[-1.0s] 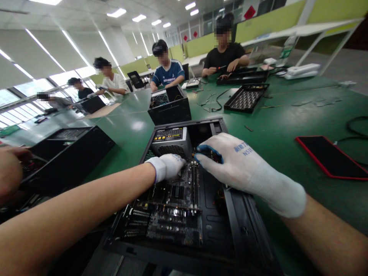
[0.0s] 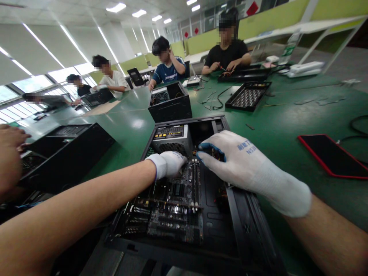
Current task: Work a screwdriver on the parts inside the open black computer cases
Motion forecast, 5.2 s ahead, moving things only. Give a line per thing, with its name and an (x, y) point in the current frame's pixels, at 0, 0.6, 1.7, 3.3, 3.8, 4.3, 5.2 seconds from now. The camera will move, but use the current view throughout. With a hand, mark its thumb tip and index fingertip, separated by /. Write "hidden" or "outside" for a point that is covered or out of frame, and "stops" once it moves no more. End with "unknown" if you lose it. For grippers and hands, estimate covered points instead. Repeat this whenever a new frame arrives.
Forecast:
black computer case with dark motherboard: (186, 190) (186, 190) (186, 190) (92, 153) (51, 155) stops
black computer case with green motherboard: (170, 103) (170, 103) (170, 103) (170, 103) (167, 105) (167, 115) (172, 181)
small metal screwdriver: hidden hidden hidden (136, 206) (114, 197) (139, 203) (141, 215)
left hand: (178, 175)/(183, 166) (180, 175)/(182, 164) (179, 178)/(183, 169) (141, 198)/(144, 193) (107, 170)/(115, 168) (150, 197)/(150, 187) (146, 220)/(142, 228)
right hand: (199, 153)/(201, 150) (199, 153)/(201, 151) (200, 153)/(202, 152) (119, 142)/(120, 136) (167, 109)/(169, 102) (164, 117)/(167, 111) (167, 251)/(175, 241)

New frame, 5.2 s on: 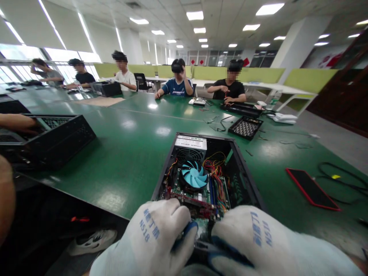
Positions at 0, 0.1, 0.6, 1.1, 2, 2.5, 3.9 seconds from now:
black computer case with green motherboard: (204, 188) (204, 189) (210, 197) (209, 195) (213, 197) (213, 196) (197, 201)
teal-bladed CPU cooler fan: (194, 175) (194, 175) (192, 174) (205, 171) (216, 160) (221, 161) (230, 162)
small metal screwdriver: (168, 218) (170, 220) (183, 231) (182, 231) (180, 230) (179, 227) hidden
left hand: (191, 221)/(185, 229) (191, 221)/(185, 229) (189, 218)/(183, 228) (191, 221)/(185, 230) (188, 218)/(185, 228) (189, 217)/(188, 222) (193, 183)/(195, 175)
right hand: (215, 253)/(214, 246) (209, 227)/(210, 221) (191, 190)/(197, 185) (207, 182)/(212, 186) (212, 170)/(220, 163) (213, 170)/(222, 166) (220, 169)/(223, 165)

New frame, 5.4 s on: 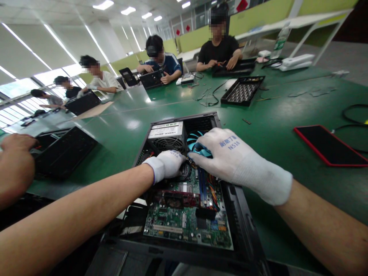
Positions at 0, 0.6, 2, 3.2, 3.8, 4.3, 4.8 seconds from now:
black computer case with green motherboard: (187, 189) (187, 189) (187, 189) (187, 189) (182, 183) (107, 175) (34, 164)
teal-bladed CPU cooler fan: (198, 145) (198, 145) (198, 144) (200, 143) (109, 133) stops
left hand: (180, 172)/(184, 163) (178, 169)/(184, 163) (178, 173)/(184, 164) (181, 178)/(185, 163) (174, 169)/(168, 170) unknown
right hand: (191, 154)/(198, 147) (190, 154)/(199, 148) (190, 155)/(199, 149) (190, 154)/(201, 149) (225, 157)/(225, 141) (141, 142)/(143, 136) (128, 128)/(130, 122)

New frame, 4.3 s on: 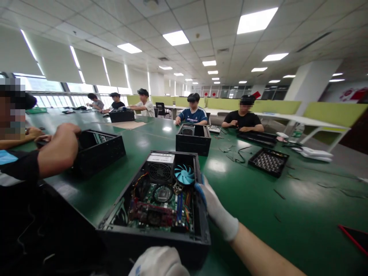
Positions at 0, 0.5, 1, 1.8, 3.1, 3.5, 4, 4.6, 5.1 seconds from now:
black computer case with green motherboard: (164, 203) (101, 159) stops
black computer case with purple port and yellow wires: (193, 140) (193, 140) (192, 139) (202, 169) (243, 243) (253, 253) (251, 247) stops
small metal screwdriver: hidden (167, 221) (172, 221) (166, 214) outside (208, 275) outside outside outside
right hand: (193, 179)/(190, 172) (166, 156)/(169, 151) (194, 143)/(197, 139) (204, 173)/(212, 174) outside outside outside (223, 242)/(226, 225) (219, 227)/(216, 224)

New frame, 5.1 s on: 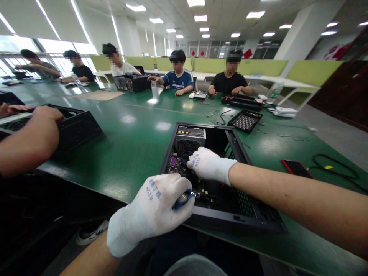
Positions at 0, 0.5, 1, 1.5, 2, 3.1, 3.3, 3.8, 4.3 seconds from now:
black CPU cooler fan with yellow label: (189, 162) (212, 154) (216, 145) (224, 149) stops
left hand: (191, 196)/(189, 196) (191, 195)/(188, 196) (190, 195)/(192, 189) (199, 172)/(200, 163) (186, 171)/(191, 163) (190, 171)/(190, 164) (190, 170)/(190, 164) (189, 170)/(191, 164) (188, 172)/(191, 166)
right hand: (195, 171)/(194, 169) (215, 158)/(215, 156) (210, 147)/(215, 145) (222, 151)/(222, 152) (224, 152)/(224, 153) stops

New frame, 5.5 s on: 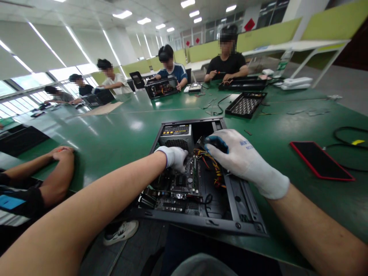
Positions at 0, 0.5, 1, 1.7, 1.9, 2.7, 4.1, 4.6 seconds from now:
black computer case with purple port and yellow wires: (194, 175) (193, 178) (129, 165) (61, 151) stops
black computer case with wide drive bay panel: (162, 87) (162, 87) (162, 87) (162, 87) (162, 87) (160, 110) (184, 166) (188, 180)
black CPU cooler fan with yellow label: (208, 144) (200, 144) (200, 144) hidden hidden hidden hidden hidden
left hand: (184, 173)/(187, 159) (196, 159)/(192, 160) (135, 198)/(139, 200) (146, 187)/(151, 182) (147, 186)/(151, 183) (7, 155)/(19, 167) (152, 176)/(147, 183) (158, 211)/(158, 214)
right hand: (206, 146)/(209, 141) (233, 165)/(237, 149) unknown

